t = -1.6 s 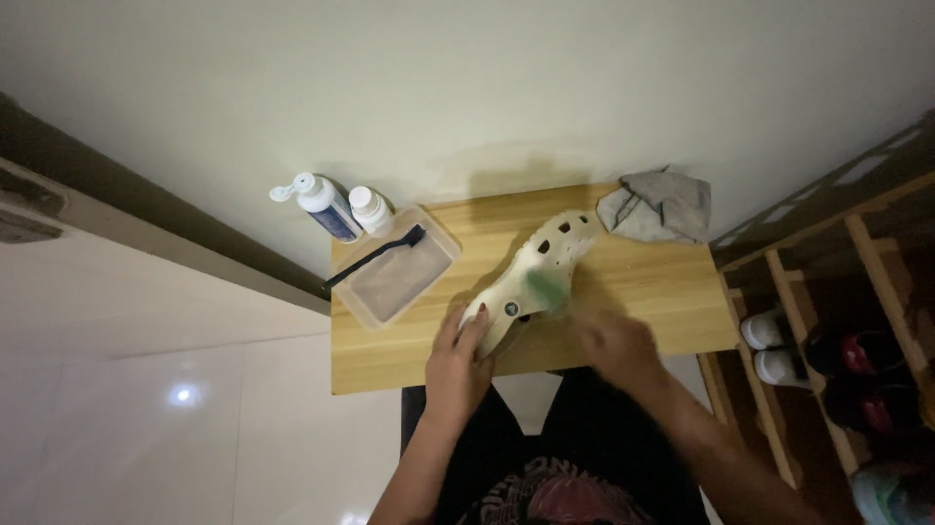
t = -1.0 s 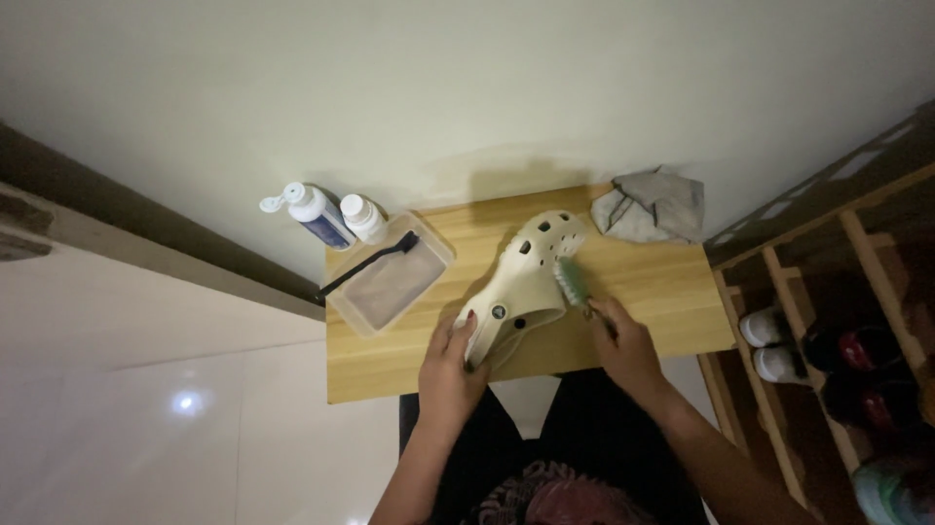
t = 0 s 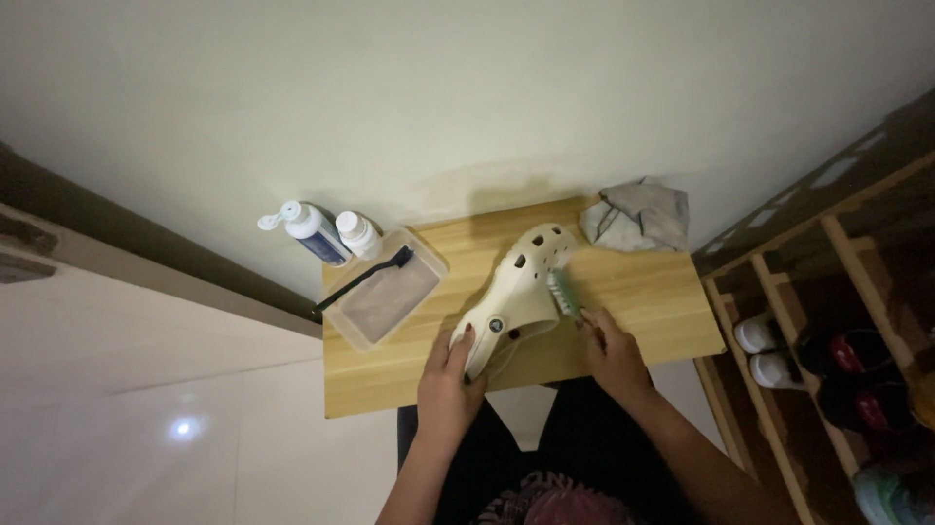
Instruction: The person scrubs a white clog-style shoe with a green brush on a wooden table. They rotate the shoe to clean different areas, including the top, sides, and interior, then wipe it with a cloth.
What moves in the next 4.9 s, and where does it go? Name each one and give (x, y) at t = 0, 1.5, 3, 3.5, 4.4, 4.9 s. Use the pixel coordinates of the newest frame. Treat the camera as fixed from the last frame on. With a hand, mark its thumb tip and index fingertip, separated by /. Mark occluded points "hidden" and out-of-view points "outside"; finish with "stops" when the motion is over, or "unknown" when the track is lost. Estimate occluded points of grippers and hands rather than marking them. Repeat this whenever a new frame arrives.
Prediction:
green scrub brush: (570, 303) (543, 308) (565, 284) (577, 312) (585, 296) (581, 300)
left hand: (477, 376)/(471, 329) (477, 365)/(469, 324) (472, 363)/(462, 318) (455, 346)/(450, 328) stops
right hand: (590, 331)/(579, 307) (566, 335)/(556, 320) (580, 308)/(573, 289) (601, 339)/(597, 320) (598, 326)/(601, 305) (594, 328)/(590, 309)

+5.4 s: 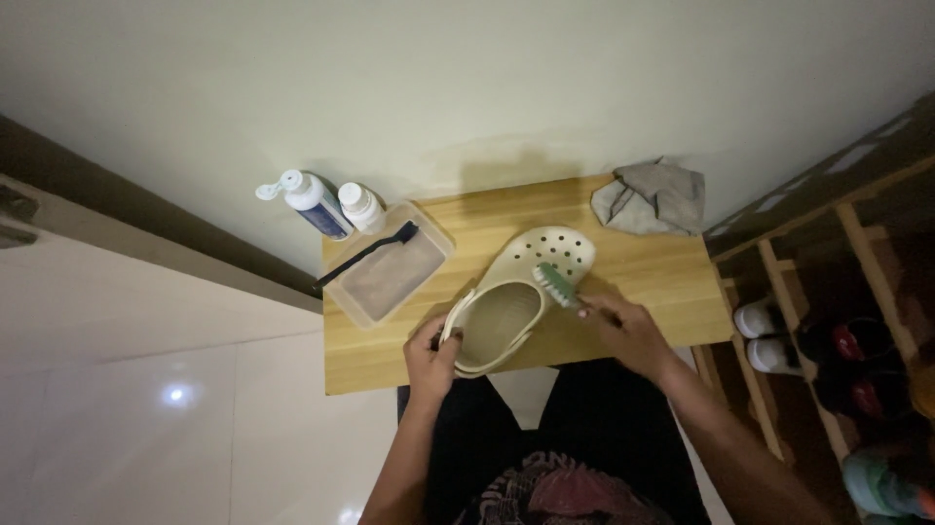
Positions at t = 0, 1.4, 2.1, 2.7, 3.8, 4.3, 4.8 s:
left hand: (455, 334)/(458, 316) (521, 335)/(488, 279) (526, 327)/(495, 284) stops
right hand: (597, 324)/(576, 300) (576, 328)/(566, 310) (580, 332)/(571, 319) (582, 320)/(576, 304) (581, 312)/(575, 296) (581, 311)/(576, 303) (575, 313)/(570, 304)

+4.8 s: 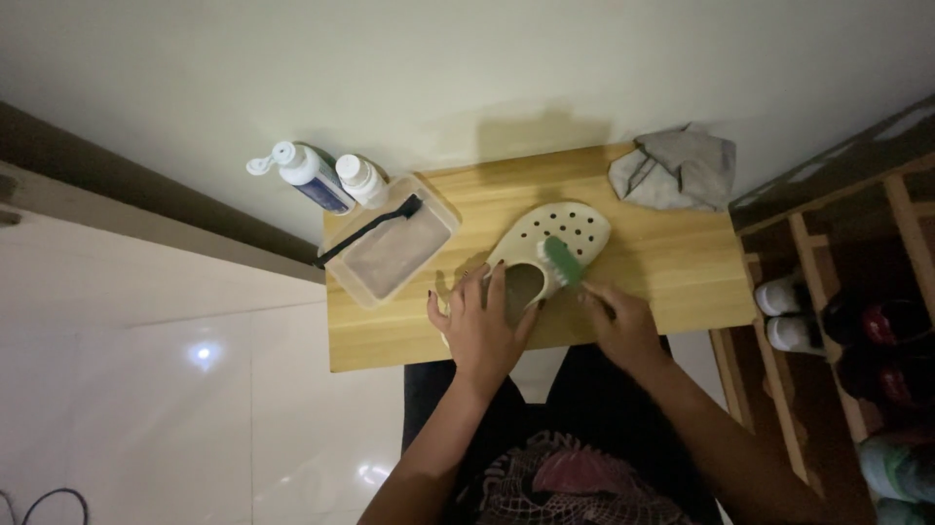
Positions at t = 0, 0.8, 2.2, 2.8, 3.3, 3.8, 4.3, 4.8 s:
green scrub brush: (571, 271) (562, 279) (567, 280) (578, 269) (589, 272) (583, 279) (583, 267) (600, 239)
left hand: (534, 302)/(499, 266) (534, 300)/(500, 264) (486, 280)/(498, 262) (511, 293)/(495, 257) (538, 315)/(499, 254) stops
right hand: (588, 294)/(582, 284) (580, 301)/(574, 288) (586, 300)/(580, 290) (599, 293)/(595, 277) (604, 296)/(601, 285) (595, 309)/(598, 298) (601, 297)/(595, 283) (620, 277)/(616, 260)

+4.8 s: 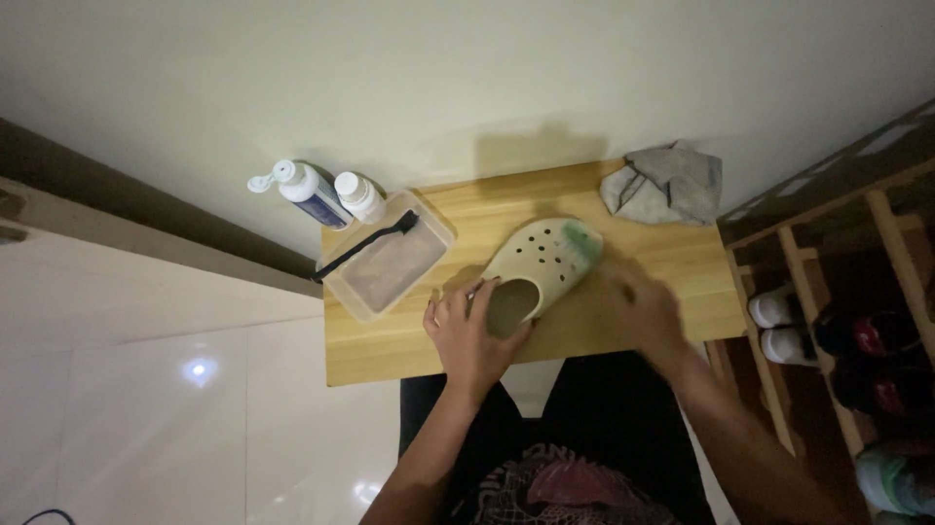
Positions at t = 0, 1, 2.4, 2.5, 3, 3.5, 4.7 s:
green scrub brush: (592, 252) (592, 235) (590, 238) (581, 255) (594, 258) (609, 248) (581, 273)
right hand: (611, 289)/(608, 273) (605, 260)/(599, 246) (602, 268)/(599, 262) (589, 277)/(590, 274) (608, 291)/(606, 276) (614, 280)/(616, 282) (589, 300)/(591, 300)

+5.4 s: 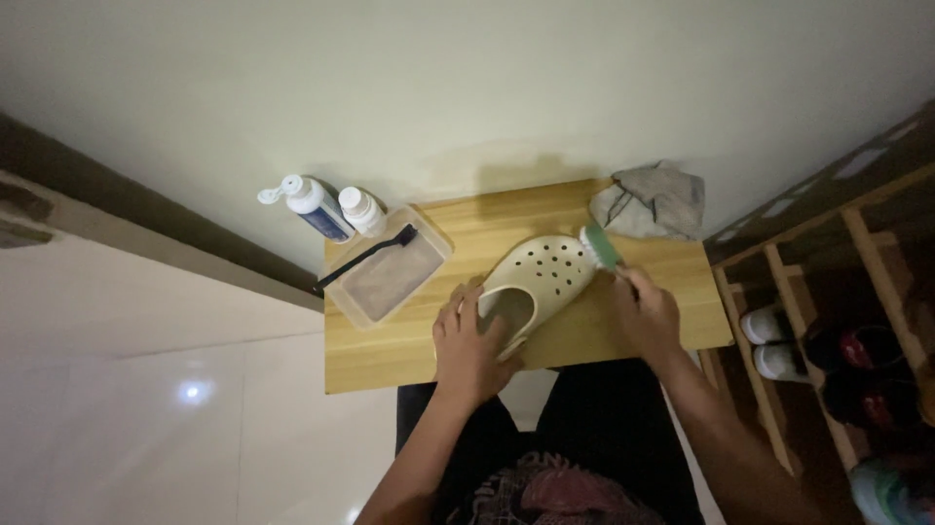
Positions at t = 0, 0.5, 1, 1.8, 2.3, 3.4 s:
white clog shoe: (520, 295) (521, 301) (508, 295) (501, 292) stops
green scrub brush: (608, 255) (573, 280) (539, 297) (543, 302) (600, 252) (629, 204)
grey cloth: (652, 203) (652, 203) (652, 203) (652, 203) (652, 203) (632, 220)
left hand: (518, 360)/(500, 324) (510, 344)/(491, 332) (500, 340)/(489, 326) (495, 338)/(484, 320) (495, 334)/(483, 317) (489, 338)/(474, 325)
right hand: (616, 284)/(611, 272) (595, 318)/(590, 299) (562, 322)/(551, 311) (560, 329)/(563, 325) (612, 283)/(610, 272) (629, 222)/(644, 208)

